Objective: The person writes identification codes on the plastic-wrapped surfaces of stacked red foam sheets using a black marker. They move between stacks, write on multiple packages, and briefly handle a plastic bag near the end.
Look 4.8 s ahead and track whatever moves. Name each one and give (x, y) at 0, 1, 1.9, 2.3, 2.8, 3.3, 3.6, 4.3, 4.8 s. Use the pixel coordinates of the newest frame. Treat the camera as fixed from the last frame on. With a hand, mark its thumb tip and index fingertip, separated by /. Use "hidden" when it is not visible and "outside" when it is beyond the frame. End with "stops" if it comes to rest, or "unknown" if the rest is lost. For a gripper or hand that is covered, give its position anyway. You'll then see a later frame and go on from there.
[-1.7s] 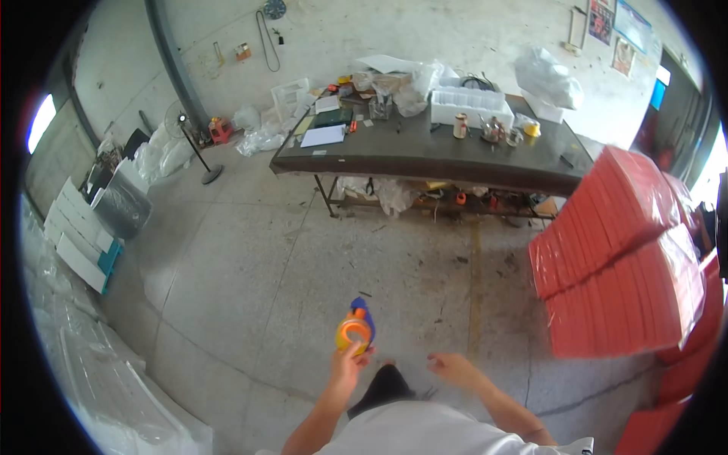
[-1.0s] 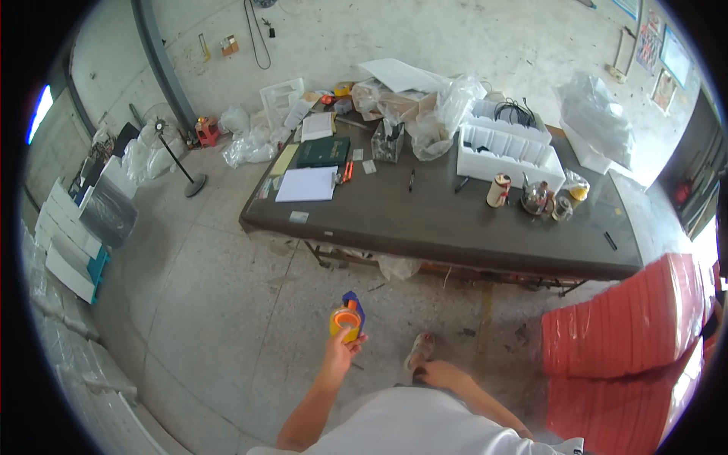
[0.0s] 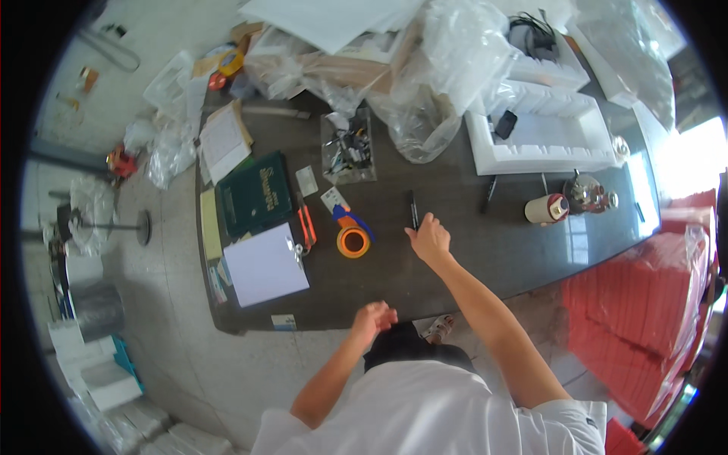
black marker: (414, 210) outside outside outside outside outside outside hidden hidden
left hand: (383, 303)/(387, 308) (488, 453)/outside outside outside outside outside outside outside outside
right hand: (409, 232)/(424, 224) outside outside outside outside outside outside unknown

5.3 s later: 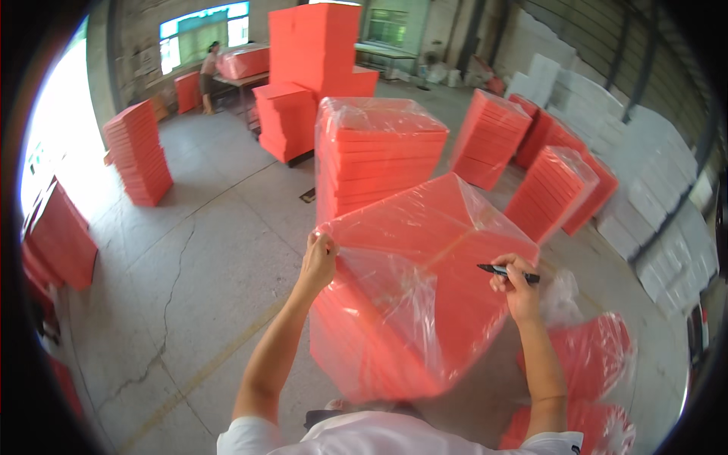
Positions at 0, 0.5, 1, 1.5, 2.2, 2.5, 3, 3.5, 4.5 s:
black marker: (508, 273) (400, 215) (390, 236) (396, 228) (427, 226) (422, 231) (428, 225) (431, 227) (488, 309)
left hand: (337, 249)/(334, 242) (369, 312)/(360, 287) (374, 312)/(362, 294) (373, 315)/(362, 296) (402, 323)/(399, 301) (401, 326)/(395, 308) (400, 328)/(394, 308) unknown
right hand: (511, 265)/(497, 264) (395, 212)/(390, 218) (383, 236)/(378, 236) (389, 226)/(387, 230) (418, 224)/(415, 229) (414, 231)/(413, 234) (422, 223)/(421, 227) (427, 223)/(427, 227) (482, 312)/(478, 312)

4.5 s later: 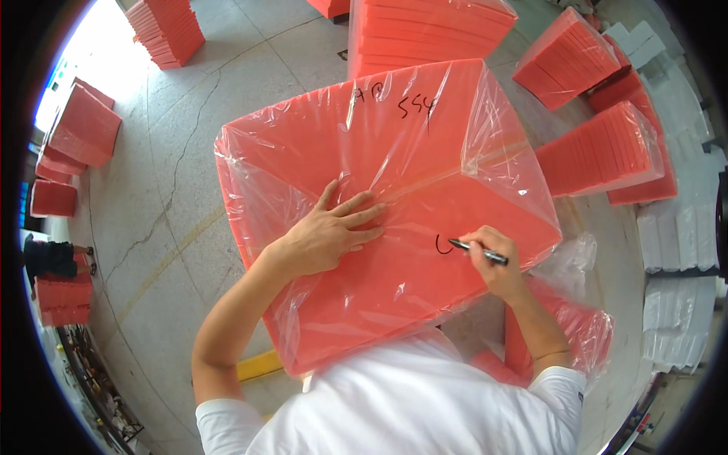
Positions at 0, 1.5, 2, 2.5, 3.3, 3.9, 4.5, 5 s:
black marker: (479, 251) (621, 249) (668, 230) (678, 177) (650, 131) (639, 118) (640, 120) (644, 121)
left hand: (358, 247)/(381, 232) (378, 186)/(386, 157) (602, 142)/(605, 135) (634, 149)/(634, 142) (640, 149)/(640, 141) unknown
right hand: (469, 251)/(465, 248) (607, 254)/(606, 246) (669, 227)/(667, 222) (680, 176)/(676, 172) (651, 128)/(648, 128) (638, 117)/(636, 117) (639, 118)/(638, 119) (643, 119)/(641, 120)

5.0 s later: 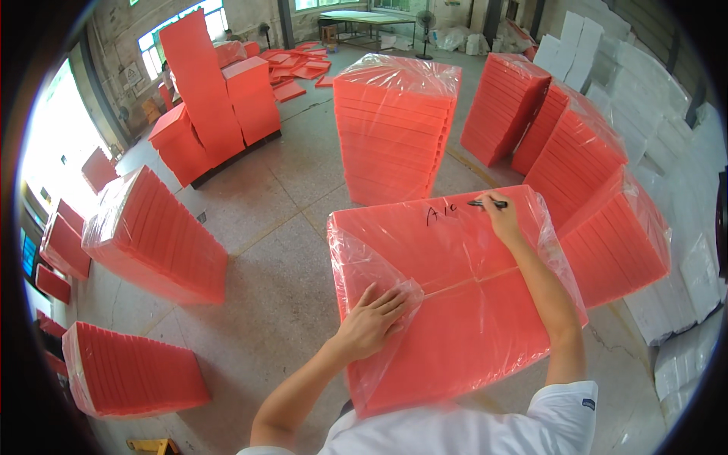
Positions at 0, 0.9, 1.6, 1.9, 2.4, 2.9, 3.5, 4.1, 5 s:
black marker: (488, 204) (496, 213) (524, 247) (527, 323) (543, 331) (565, 339) (369, 268) (182, 173) (123, 176)
right hand: (481, 201)/(477, 206) (496, 205)/(492, 211) (520, 240)/(514, 248) (525, 320)/(520, 321) (538, 329)/(534, 331) (566, 328)/(562, 331) (563, 291)/(563, 278) (177, 168)/(181, 165) (121, 176)/(123, 177)

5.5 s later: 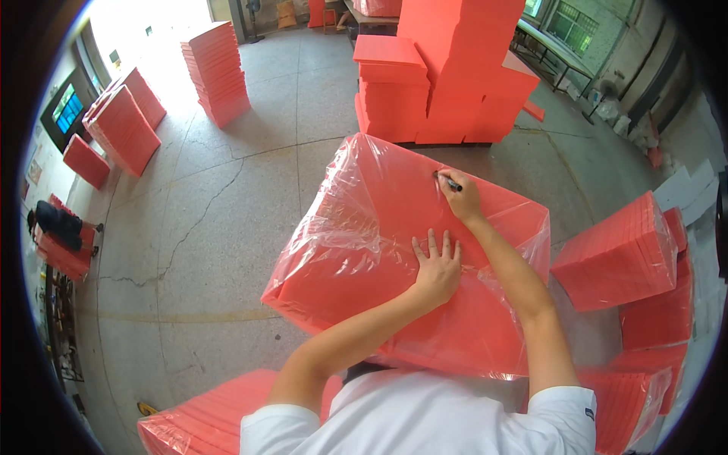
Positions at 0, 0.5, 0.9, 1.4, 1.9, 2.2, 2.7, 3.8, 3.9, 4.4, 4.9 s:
black marker: (449, 182) (455, 185) (473, 187) (491, 206) (492, 218) (508, 210) (514, 219) (488, 346) (483, 354) (503, 357) (599, 344)
left hand: (458, 270)/(458, 241) (456, 271)/(458, 241) (455, 273)/(458, 241) (454, 271)/(457, 241) (453, 275)/(458, 242) (453, 273)/(458, 242) (454, 274)/(459, 242) (453, 266)/(456, 239) (451, 267)/(454, 240) (436, 265)/(441, 240) (413, 233)/(414, 220)
right hand: (442, 179)/(442, 177) (454, 180)/(452, 180) (467, 182)/(466, 185) (485, 199)/(483, 199) (485, 213)/(484, 210) (498, 204)/(497, 203) (511, 211)/(511, 210) (478, 347)/(477, 340) (478, 348)/(479, 341) (496, 359)/(498, 353) (598, 341)/(596, 335)

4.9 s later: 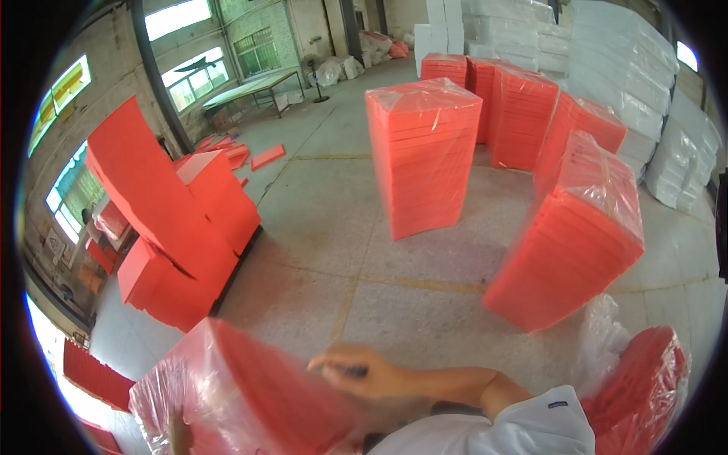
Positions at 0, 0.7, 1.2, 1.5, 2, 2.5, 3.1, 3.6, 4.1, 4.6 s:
black marker: (345, 371) (453, 114) (445, 74) (436, 95) (405, 97) (407, 97) (413, 94) (419, 99) (423, 97) (432, 94)
left hand: (188, 419)/(185, 409) (281, 194)/(276, 191) (430, 97)/(429, 90) (427, 121)/(428, 113) stops
right hand: (329, 378)/(320, 375) (450, 109)/(443, 115) (447, 71)/(442, 73) (436, 91)/(433, 93) (402, 97)/(401, 98) (405, 96)/(405, 96) (412, 93)/(411, 95) (417, 98)/(417, 100) (421, 96)/(421, 98) (427, 95)/(427, 97)

